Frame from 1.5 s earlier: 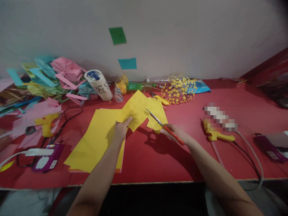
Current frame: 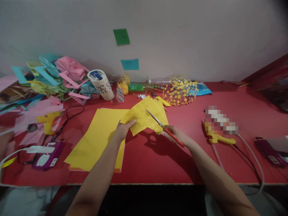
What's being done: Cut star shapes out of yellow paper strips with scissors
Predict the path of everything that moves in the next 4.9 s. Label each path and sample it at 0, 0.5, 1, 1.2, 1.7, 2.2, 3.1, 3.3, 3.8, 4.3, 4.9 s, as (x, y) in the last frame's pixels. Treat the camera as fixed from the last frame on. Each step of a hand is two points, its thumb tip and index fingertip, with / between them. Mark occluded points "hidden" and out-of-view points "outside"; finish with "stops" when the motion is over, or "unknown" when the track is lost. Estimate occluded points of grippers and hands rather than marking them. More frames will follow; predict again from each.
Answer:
red-handled scissors: (163, 127) (163, 129) (162, 128) (162, 128) (159, 129) (160, 128) (160, 128) (160, 128) (160, 129) (167, 118) (169, 117)
small yellow paper piece: hidden (141, 118) (141, 121) (141, 121) (143, 121) (142, 121) (142, 124) (143, 125) (143, 124) (147, 121) (153, 128)
right hand: (158, 133)/(168, 135) (158, 133)/(168, 136) (157, 133)/(167, 136) (156, 133)/(166, 137) (153, 132)/(161, 138) (153, 132)/(163, 137) (153, 133)/(162, 137) (153, 133)/(161, 137) (153, 131)/(160, 137) (159, 126)/(164, 129) (160, 122)/(166, 128)

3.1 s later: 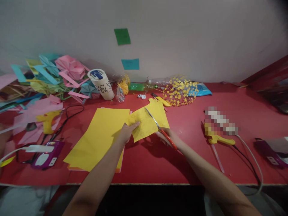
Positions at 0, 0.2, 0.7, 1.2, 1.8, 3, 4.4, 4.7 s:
red-handled scissors: (160, 128) (160, 128) (160, 129) (168, 118) (169, 118) (161, 129) stops
small yellow paper piece: (142, 124) (143, 125) (143, 124) (148, 121) (153, 128) (134, 109) (135, 113) (136, 114)
left hand: (142, 122)/(139, 120) (142, 123)/(140, 120) (143, 123)/(141, 121) (149, 129)/(149, 128) (149, 131)/(146, 133) (138, 117)/(137, 114) (139, 119)/(138, 119) unknown
right hand: (153, 133)/(162, 137) (153, 133)/(161, 137) (153, 131)/(160, 137) (159, 126)/(164, 129) (160, 122)/(166, 128) (154, 134)/(164, 137) stops

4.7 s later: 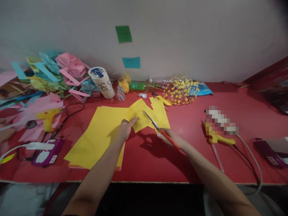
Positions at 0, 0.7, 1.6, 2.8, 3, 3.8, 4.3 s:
red-handled scissors: (159, 129) (159, 129) (158, 129) (158, 129) (158, 128) (164, 125) (161, 129)
small yellow paper piece: (137, 113) (140, 116) (144, 120) (144, 123) (144, 124) (133, 110) (128, 108)
right hand: (154, 134)/(163, 138) (154, 133)/(163, 138) (151, 133)/(160, 138) (150, 132)/(158, 139) (151, 130)/(159, 137) (157, 132)/(166, 133) (155, 135)/(167, 136)

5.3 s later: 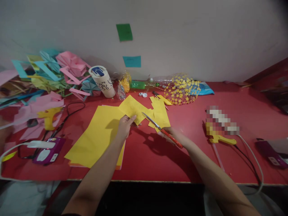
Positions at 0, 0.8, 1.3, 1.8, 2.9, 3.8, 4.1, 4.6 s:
small yellow paper piece: (133, 110) (136, 112) (137, 114) (139, 117) (141, 118) (142, 124) stops
left hand: (139, 115)/(137, 116) (142, 117)/(141, 118) (139, 117)/(137, 122) (140, 118)/(138, 122) (139, 116)/(137, 122) (143, 119)/(141, 125) (145, 121)/(144, 125) (146, 121)/(142, 126)

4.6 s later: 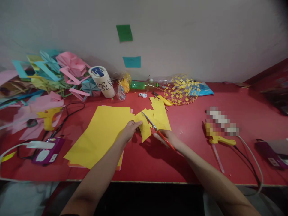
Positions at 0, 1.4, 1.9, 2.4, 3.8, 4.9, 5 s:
small yellow paper piece: (143, 125) (130, 110) (134, 112) (133, 112) (137, 114) (139, 117) (140, 118)
left hand: (146, 121)/(142, 126) (134, 113)/(130, 118) (138, 115)/(134, 120) (138, 115)/(134, 120) (139, 117)/(136, 122) stops

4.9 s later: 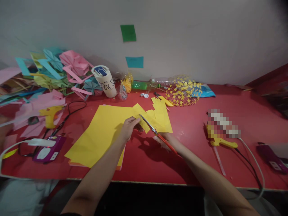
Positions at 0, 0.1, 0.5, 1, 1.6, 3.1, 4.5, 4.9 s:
red-handled scissors: (156, 133) (156, 133) (156, 133) (156, 133) (157, 134) (157, 130) hidden (165, 114)
small yellow paper piece: (141, 118) (141, 118) (142, 120) (143, 122) (143, 126) (148, 124) hidden hidden
left hand: (142, 118)/(139, 124) (142, 118)/(139, 123) (140, 116)/(137, 122) (141, 117)/(137, 123) (141, 120)/(139, 124) (147, 119)/(144, 123) (156, 135)/(158, 127) (141, 134)/(144, 123)
right hand: (150, 138)/(160, 142) (150, 138)/(161, 142) (150, 139)/(161, 143) (151, 137)/(161, 142) (151, 138)/(162, 142) (152, 130)/(158, 140) unknown

